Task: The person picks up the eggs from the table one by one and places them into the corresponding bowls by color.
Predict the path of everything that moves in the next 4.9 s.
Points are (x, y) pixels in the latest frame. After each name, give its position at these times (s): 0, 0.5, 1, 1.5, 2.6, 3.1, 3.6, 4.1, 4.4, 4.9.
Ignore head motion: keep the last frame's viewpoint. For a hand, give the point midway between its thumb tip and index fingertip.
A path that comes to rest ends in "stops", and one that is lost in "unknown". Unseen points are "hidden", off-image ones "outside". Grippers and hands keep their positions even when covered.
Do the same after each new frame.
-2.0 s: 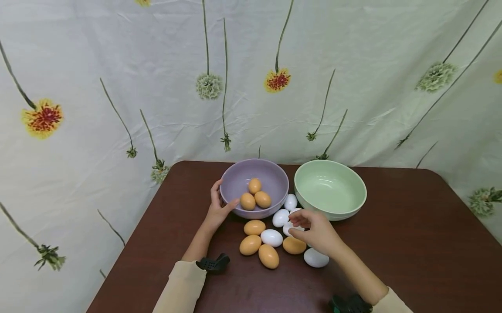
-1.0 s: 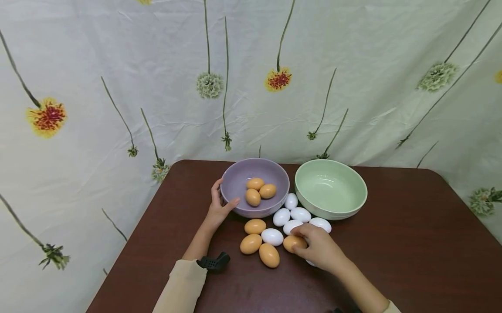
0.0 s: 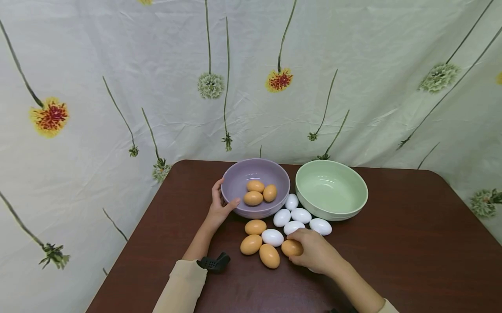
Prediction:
brown egg: (292, 249) (294, 237) (288, 220) (274, 205) (255, 195) (255, 201) stops
right hand: (279, 248) (279, 237) (273, 220) (261, 206) (241, 195) (243, 200) (245, 204) (246, 206) (243, 203) (248, 193)

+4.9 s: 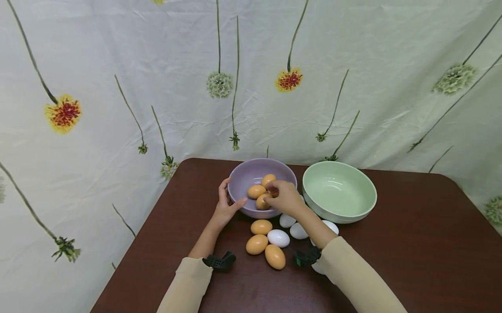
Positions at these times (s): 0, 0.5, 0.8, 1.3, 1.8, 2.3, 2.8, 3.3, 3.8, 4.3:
brown egg: (275, 256) (275, 256) (275, 256) (275, 256) (275, 256) (270, 260) (270, 263) (271, 262) (279, 244) (286, 221)
right hand: (255, 193) (263, 199) (264, 209) (265, 233) (263, 249) (259, 259) (257, 262) (258, 261) (266, 243) (274, 221)

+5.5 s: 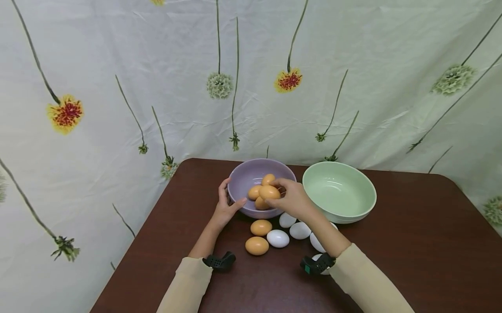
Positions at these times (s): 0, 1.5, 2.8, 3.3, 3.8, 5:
brown egg: (270, 194) (251, 196) (250, 200) stops
right hand: (257, 193) (239, 196) (239, 195) (239, 194) (238, 207) (242, 237)

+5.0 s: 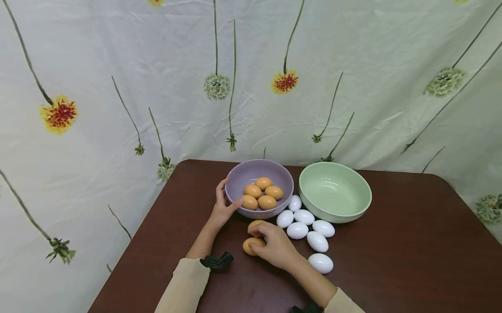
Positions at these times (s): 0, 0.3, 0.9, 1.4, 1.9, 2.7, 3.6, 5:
brown egg: (253, 246) (253, 248) (249, 253) (250, 251) (252, 238) (255, 213) (255, 194) (263, 189)
right hand: (239, 238) (238, 244) (236, 253) (236, 251) (238, 237) (242, 213) (242, 195) (250, 189)

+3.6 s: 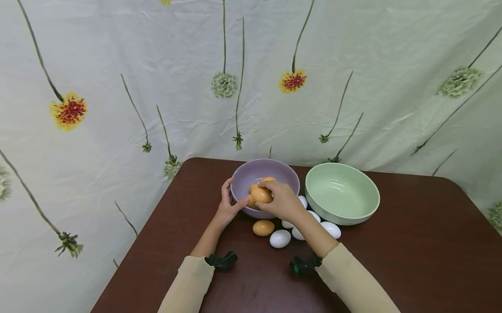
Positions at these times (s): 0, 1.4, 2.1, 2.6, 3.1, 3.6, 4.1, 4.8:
right hand: (247, 195) (256, 189) (253, 193) (255, 186) (258, 177) (262, 182) (263, 193) (256, 219)

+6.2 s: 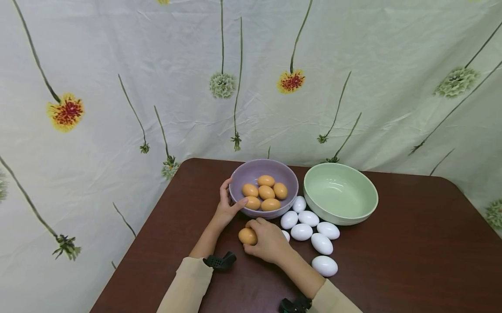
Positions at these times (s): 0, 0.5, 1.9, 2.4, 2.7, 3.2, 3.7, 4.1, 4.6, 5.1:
brown egg: (248, 237) (250, 228) (254, 192) (257, 185) (258, 186) (259, 192) (259, 195) stops
right hand: (237, 236) (236, 228) (241, 194) (244, 185) (245, 186) (247, 189) (249, 192) (251, 198) (251, 196) (256, 187)

